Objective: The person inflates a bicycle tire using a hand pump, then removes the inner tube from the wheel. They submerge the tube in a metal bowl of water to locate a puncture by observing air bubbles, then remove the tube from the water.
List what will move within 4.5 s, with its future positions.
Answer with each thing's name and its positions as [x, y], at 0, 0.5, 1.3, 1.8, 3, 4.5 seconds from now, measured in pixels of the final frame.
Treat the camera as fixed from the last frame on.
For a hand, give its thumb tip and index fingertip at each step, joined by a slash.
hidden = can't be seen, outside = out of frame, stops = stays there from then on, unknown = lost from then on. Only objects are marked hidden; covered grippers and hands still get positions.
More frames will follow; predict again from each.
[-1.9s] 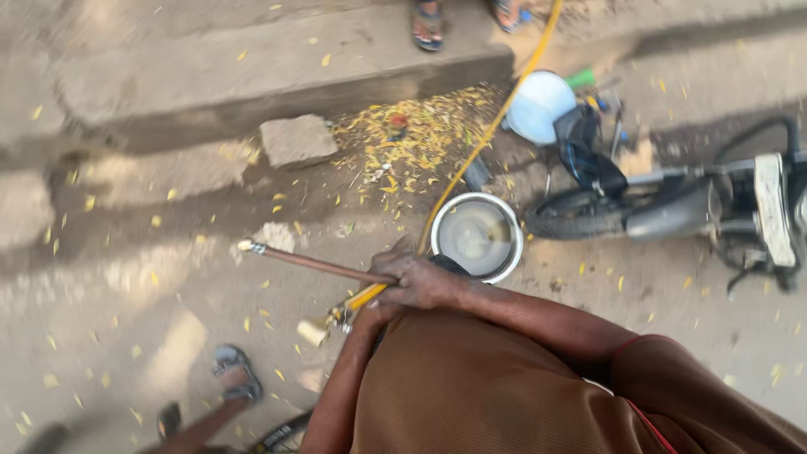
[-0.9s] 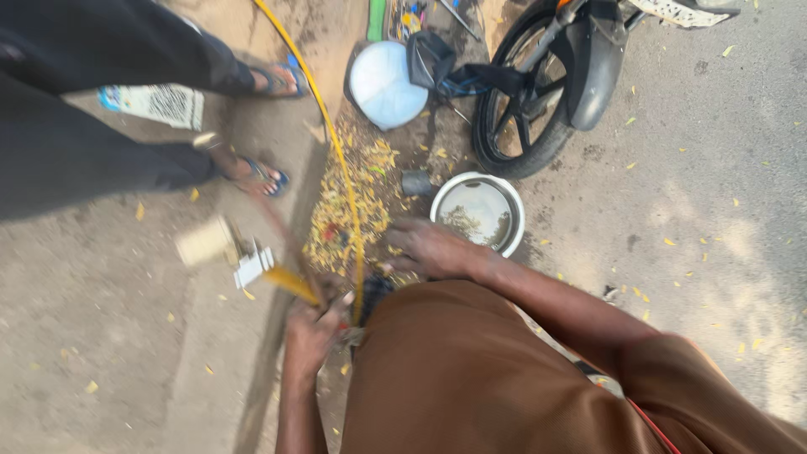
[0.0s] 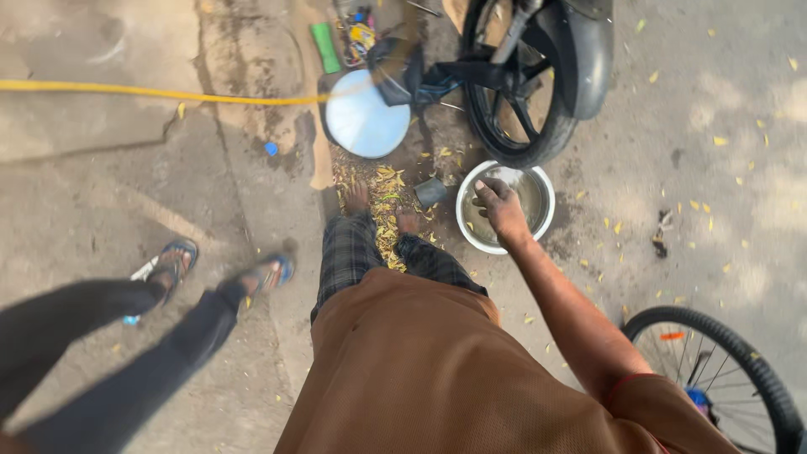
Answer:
yellow air hose with brass chuck: [211, 157] outside [326, 10] stops
pressure gauge with brown hose: hidden hidden [291, 88] [469, 197] outside outside
black inner tube with blue stripe: [429, 81] [429, 81] [429, 81] [429, 81] [429, 81] [464, 55]
right hand: [481, 186]/[481, 183] [426, 188]/[438, 185] [427, 218]/[435, 218] [516, 198]/[496, 203] outside [460, 62]/[465, 62]

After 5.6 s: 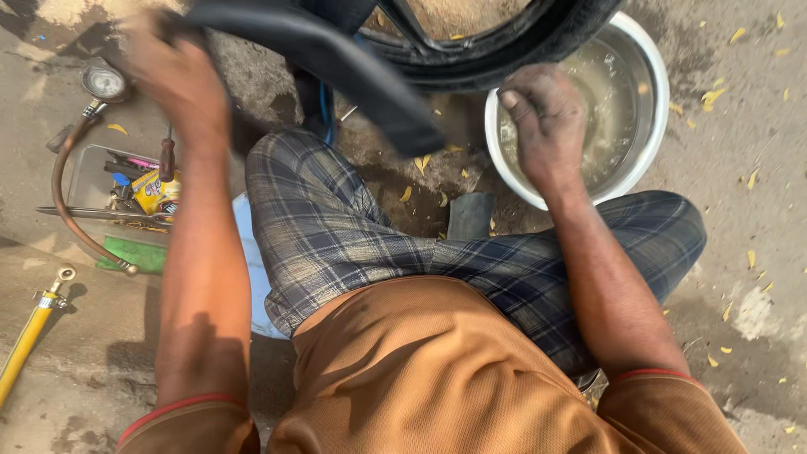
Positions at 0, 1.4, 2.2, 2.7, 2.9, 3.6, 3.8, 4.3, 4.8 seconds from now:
black inner tube with blue stripe: [322, 57] [332, 177] [331, 144] [446, 98] [440, 100] [308, 243] [300, 257] [299, 258] [342, 204]
left hand: [173, 38]/[160, 29] [491, 186]/[461, 149] [248, 244]/[203, 231] [306, 215]/[240, 175] [420, 169]/[359, 85] [276, 217]/[246, 192] [249, 251]/[219, 241] [242, 244]/[275, 241] [281, 198]/[288, 157]
right hand: [507, 96]/[511, 91] [522, 192]/[520, 170] [381, 77]/[367, 48] [572, 122]/[530, 90] [573, 146]/[533, 113] [538, 103]/[555, 102] [527, 116]/[540, 106] [537, 100]/[537, 96] [516, 126]/[518, 124]

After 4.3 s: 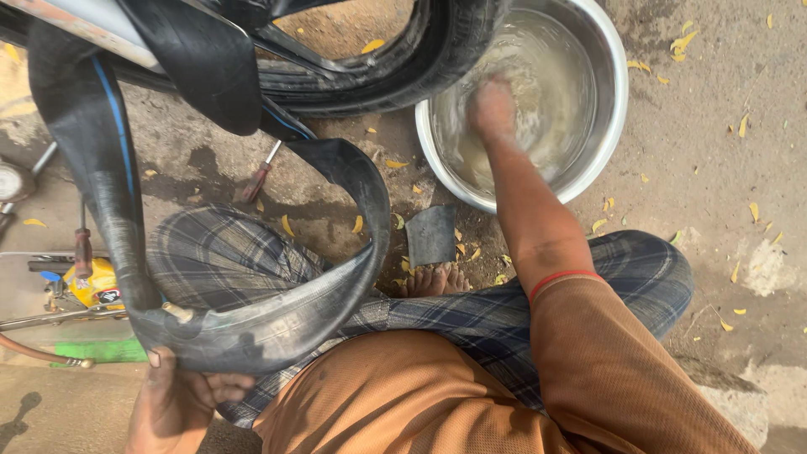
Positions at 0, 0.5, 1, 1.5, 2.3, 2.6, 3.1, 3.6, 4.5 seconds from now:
black inner tube with blue stripe: [240, 338] [241, 302] [228, 298] [230, 302] [218, 299] [210, 295] [213, 290] [225, 276] [204, 267]
green-handled valve tool: hidden hidden [494, 93] [521, 91] hidden hidden hidden hidden [461, 121]
left hand: [159, 351]/[208, 326] [146, 332]/[165, 262] [146, 334]/[160, 269] [146, 334]/[161, 275] [142, 330]/[150, 269] [137, 324]/[152, 262] [137, 317]/[147, 253] [133, 304]/[156, 242] [113, 303]/[134, 244]
right hand: [482, 91]/[482, 85] [465, 124]/[468, 121] [470, 105]/[463, 95] [511, 76]/[513, 57] [458, 111]/[461, 108] [470, 106]/[469, 106] [457, 113]/[459, 91] [458, 128]/[457, 124] [438, 121]/[429, 120]

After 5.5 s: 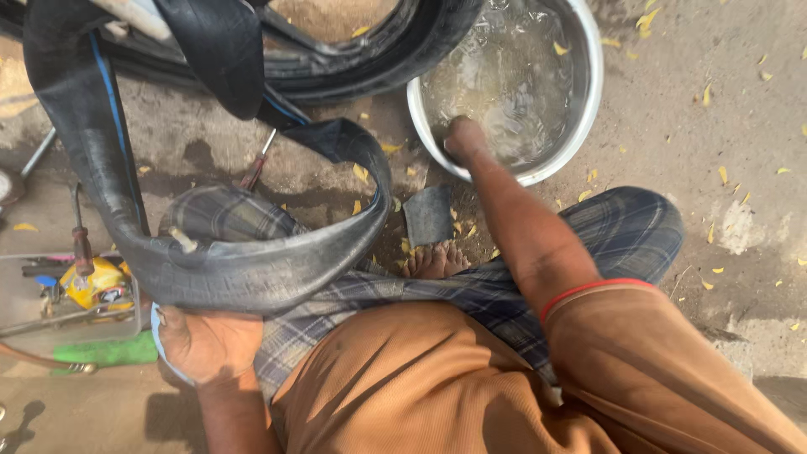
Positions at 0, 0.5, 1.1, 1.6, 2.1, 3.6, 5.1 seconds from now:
black inner tube with blue stripe: [246, 275] [242, 276] [235, 270] [239, 272] [242, 259] [303, 121] [292, 131]
green-handled valve tool: hidden hidden hidden hidden [483, 65] [493, 54] [458, 95]
left hand: [167, 312]/[173, 252] [169, 308]/[169, 252] [158, 305]/[164, 248] [160, 305]/[164, 251] [167, 265]/[176, 222] [405, 96]/[398, 101] [391, 115]/[385, 126]
right hand: [437, 127]/[448, 133] [447, 114]/[448, 110] [448, 95]/[451, 86] [445, 105]/[449, 103] [462, 55]/[464, 51] [488, 75]/[488, 42] [467, 101]/[467, 74]

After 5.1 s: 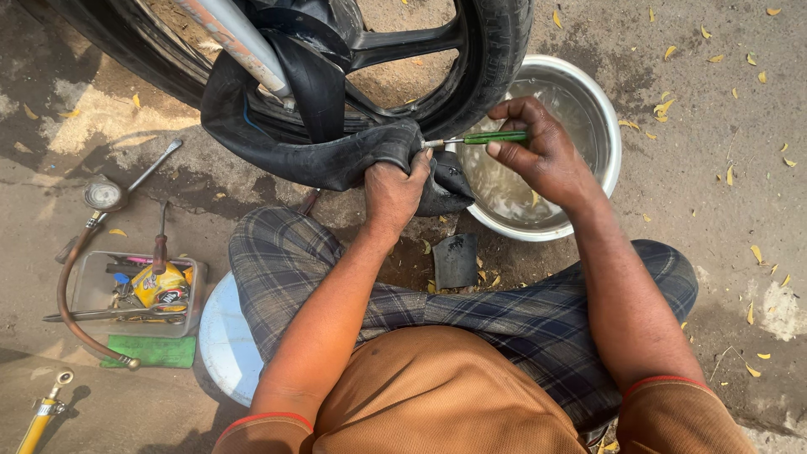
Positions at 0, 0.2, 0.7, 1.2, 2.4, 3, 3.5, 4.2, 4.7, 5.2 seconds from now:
yellow air hose with brass chuck: [37, 426] [37, 426] [37, 426] [37, 426] [37, 426] [37, 426] [37, 426] [37, 426] outside outside
black inner tube with blue stripe: [347, 159] [347, 161] [347, 163] [348, 165] [347, 162] [355, 136] [236, 129] stops
green-handled valve tool: [485, 137] [477, 138] [474, 136] [476, 139] [471, 136] [555, 67] [368, 186] [182, 424] outside outside
left hand: [429, 153]/[423, 163] [428, 153]/[420, 159] [427, 156]/[418, 168] [427, 158]/[417, 167] [426, 153]/[416, 163] [418, 139]/[401, 142] [269, 292]/[270, 259] outside [114, 349]/[95, 346] outside/[263, 446]
right hand: [492, 142]/[494, 122] [491, 140]/[495, 126] [504, 130]/[508, 129] [500, 133]/[505, 133] [493, 130]/[500, 129] [586, 84]/[591, 69] [405, 180]/[403, 171] [475, 157]/[475, 137] [486, 155]/[481, 136] [484, 192]/[484, 167]

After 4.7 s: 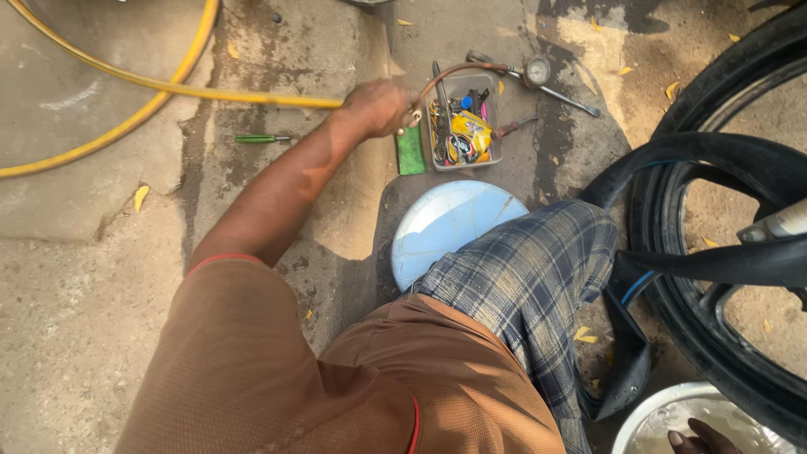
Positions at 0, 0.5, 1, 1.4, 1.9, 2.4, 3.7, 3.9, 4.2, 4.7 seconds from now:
yellow air hose with brass chuck: [233, 96] [442, 304] [566, 331] [565, 285] [549, 300] [552, 351] [573, 357] [573, 360] [570, 356] [557, 338]
black inner tube with blue stripe: [624, 170] [624, 170] [553, 363] [561, 218] [593, 365] [605, 368] [637, 432] [644, 435] [637, 431] [623, 422]
left hand: [415, 127]/[412, 111] [394, 299]/[414, 289] [642, 332]/[636, 342] [654, 279]/[638, 291] [602, 355]/[618, 345] [679, 384]/[700, 366] [746, 416]/[734, 407] [736, 419]/[725, 409] [730, 426]/[724, 414] [711, 438]/[706, 416]
right hand: [662, 420]/[680, 410] [646, 438]/[670, 430] [583, 394]/[593, 395] [530, 298]/[554, 305] [640, 400]/[640, 374] [659, 446]/[608, 390] outside outside/[772, 453] outside/[755, 453] outside

